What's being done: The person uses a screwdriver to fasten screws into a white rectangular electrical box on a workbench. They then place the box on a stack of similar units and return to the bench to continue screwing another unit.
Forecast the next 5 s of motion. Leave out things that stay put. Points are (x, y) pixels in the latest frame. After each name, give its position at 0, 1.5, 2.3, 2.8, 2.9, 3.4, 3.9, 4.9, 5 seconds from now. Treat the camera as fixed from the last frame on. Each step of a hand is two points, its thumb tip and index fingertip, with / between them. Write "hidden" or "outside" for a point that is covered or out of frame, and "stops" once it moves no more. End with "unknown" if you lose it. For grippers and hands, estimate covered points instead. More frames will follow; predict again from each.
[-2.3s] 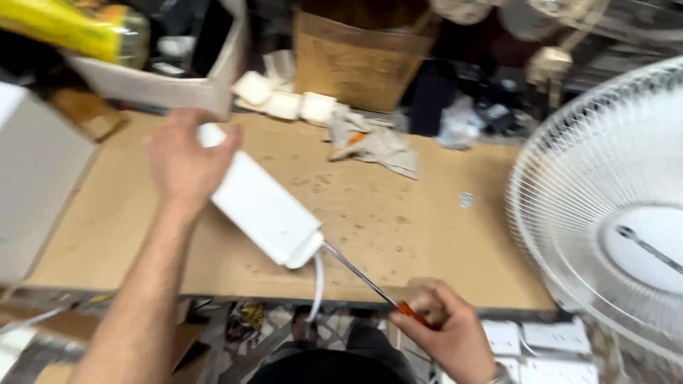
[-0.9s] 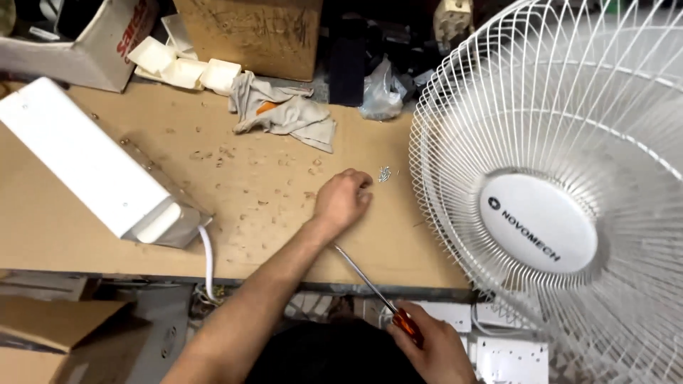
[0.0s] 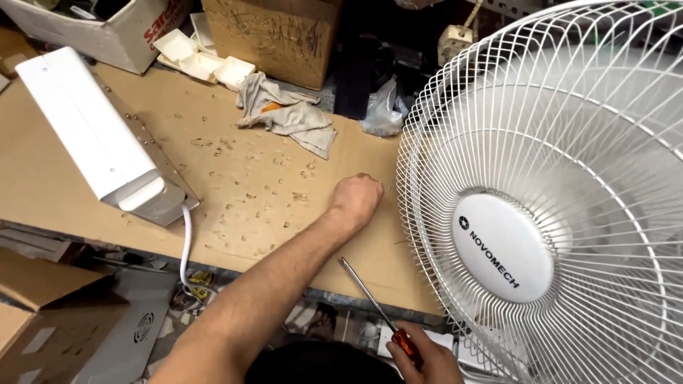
white rectangular electrical box with cord: (101, 137) (101, 137) (101, 137) (109, 125) (107, 123) (92, 124) (91, 119) (132, 137) (153, 133)
orange-handled screwdriver: (387, 321) (300, 294) (235, 300) (214, 292) (217, 291) (227, 273) (232, 269) (226, 280) (238, 280)
small metal screw: hidden (226, 221) (174, 220) (145, 219) (147, 218) hidden hidden hidden hidden
left hand: (369, 195)/(369, 193) (216, 214)/(226, 221) (142, 214)/(163, 215) (107, 202)/(147, 202) (107, 201)/(147, 201) (101, 196)/(135, 199) (93, 193)/(129, 196) (34, 36)/(15, 24) (80, 46)/(62, 33)
right hand: (392, 349)/(399, 323) (302, 321)/(309, 299) (231, 330)/(245, 303) (213, 322)/(225, 293) (213, 321)/(225, 292) (238, 297)/(242, 278) (244, 288)/(247, 277) (235, 295)/(241, 287) (251, 299)/(253, 301)

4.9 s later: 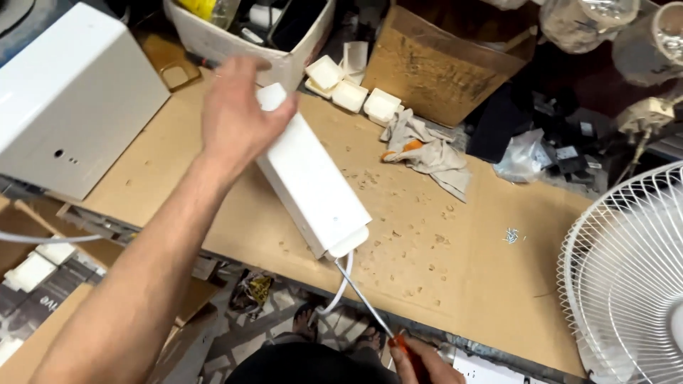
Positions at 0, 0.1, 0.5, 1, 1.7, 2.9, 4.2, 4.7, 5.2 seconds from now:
white rectangular electrical box with cord: (305, 174) (315, 167) (319, 177) (308, 171) (304, 172) (312, 177) (297, 169) (303, 167) (300, 173)
orange-handled screwdriver: (385, 327) (383, 323) (405, 332) (394, 322) (373, 336) (386, 337) (370, 333) (382, 328) (387, 330)
left hand: (291, 91)/(267, 74) (311, 95)/(285, 77) (317, 106)/(288, 88) (304, 101)/(274, 93) (307, 101)/(279, 87) (307, 100)/(278, 92) (303, 98)/(276, 81) (300, 99)/(273, 85) (296, 100)/(269, 84)
right hand: (399, 346)/(403, 338) (401, 347)/(401, 348) (410, 354)/(423, 351) (399, 347)/(411, 332) (384, 360)/(378, 363) (393, 361)/(395, 354) (387, 354)/(380, 341) (402, 350)/(398, 336) (400, 354)/(402, 333)

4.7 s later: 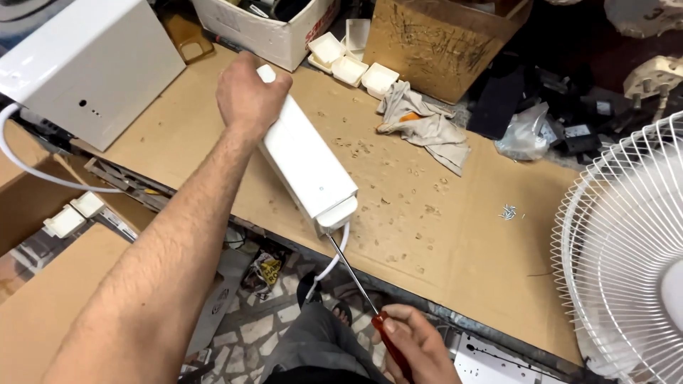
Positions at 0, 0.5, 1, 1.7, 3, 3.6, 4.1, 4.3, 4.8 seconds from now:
orange-handled screwdriver: (372, 307) (373, 306) (376, 307) (371, 310) (376, 302) (406, 292) (406, 284) stops
right hand: (390, 328)/(389, 316) (384, 330)/(389, 310) (382, 330)/(396, 312) (378, 331)/(382, 321) (390, 327)/(396, 317) (419, 320)/(428, 313) (422, 313)/(414, 306) (422, 301)/(426, 291) (414, 309)/(421, 295)

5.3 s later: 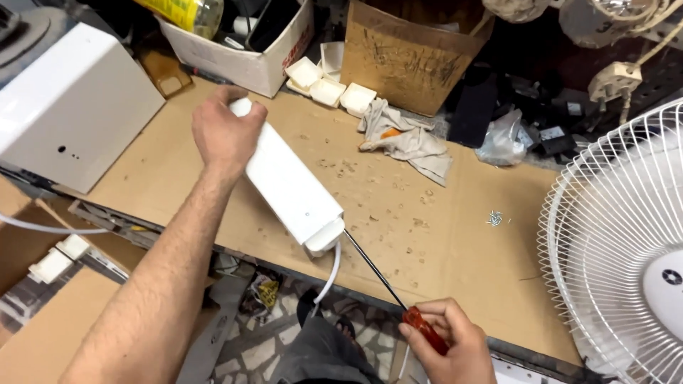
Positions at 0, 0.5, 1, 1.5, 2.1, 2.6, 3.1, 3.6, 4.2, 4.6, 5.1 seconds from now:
orange-handled screwdriver: (399, 301) (397, 307) (397, 312) (404, 301) (396, 309) (395, 308) (380, 316) (391, 311) (394, 312) (390, 313) (399, 303)
right hand: (410, 324)/(417, 319) (414, 328)/(409, 320) (412, 334)/(414, 320) (419, 328)/(431, 304) (416, 335)/(419, 320) (420, 330)/(407, 322) (408, 331)/(383, 333) (413, 328)/(401, 327) (401, 335)/(413, 330) (405, 334)/(416, 320) (413, 329)/(425, 318)

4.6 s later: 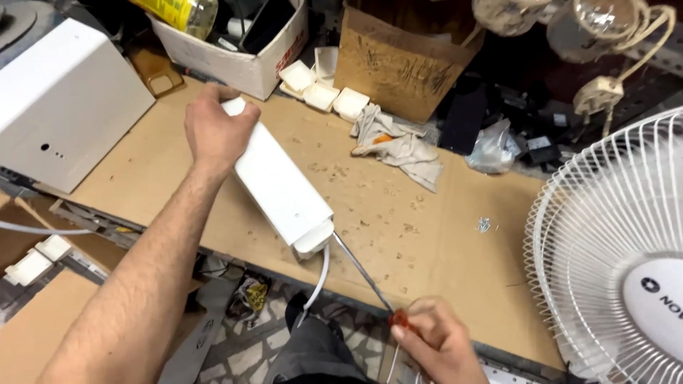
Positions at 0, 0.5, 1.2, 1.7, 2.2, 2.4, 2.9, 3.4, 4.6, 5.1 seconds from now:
orange-handled screwdriver: (386, 304) (396, 293) (364, 321) (355, 321) (358, 318) (364, 313) (359, 317) (356, 326) (363, 317) (363, 311)
left hand: (252, 107)/(232, 94) (255, 106)/(235, 94) (251, 102)/(233, 89) (252, 104)/(234, 91) (252, 101)/(235, 88) (251, 103)/(234, 91) (255, 105)/(237, 91) (250, 113)/(234, 100) (255, 103)/(244, 93) (260, 103)/(248, 96)
right hand: (401, 325)/(412, 311) (409, 319)/(421, 308) (373, 346)/(380, 327) (357, 347)/(368, 335) (383, 335)/(375, 333) (371, 339)/(379, 320) (365, 335)/(380, 317) (362, 349)/(366, 330) (368, 334)/(383, 325) unknown

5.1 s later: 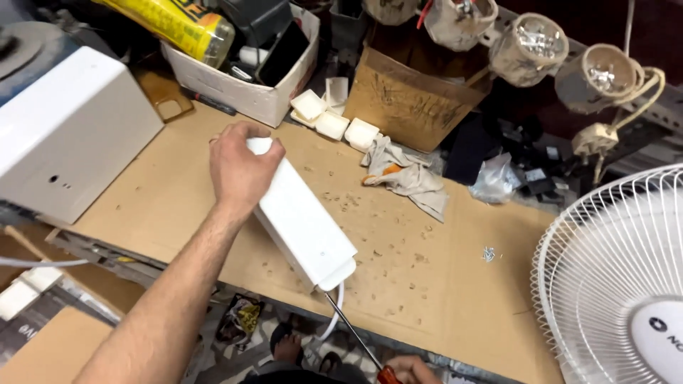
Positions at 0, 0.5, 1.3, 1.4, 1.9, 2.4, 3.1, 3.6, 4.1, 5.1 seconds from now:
white rectangular electrical box with cord: (296, 215) (287, 216) (282, 210) (285, 211) (283, 208) (285, 206) (286, 209) (285, 208) (284, 208) (287, 203)
orange-handled screwdriver: (369, 349) (367, 342) (365, 350) (368, 352) (365, 359) (404, 348) (403, 329) (400, 335) (405, 328) (406, 322)
left hand: (278, 144)/(265, 136) (272, 150)/(249, 136) (269, 147)/(244, 133) (268, 149)/(241, 133) (267, 147)/(242, 131) stops

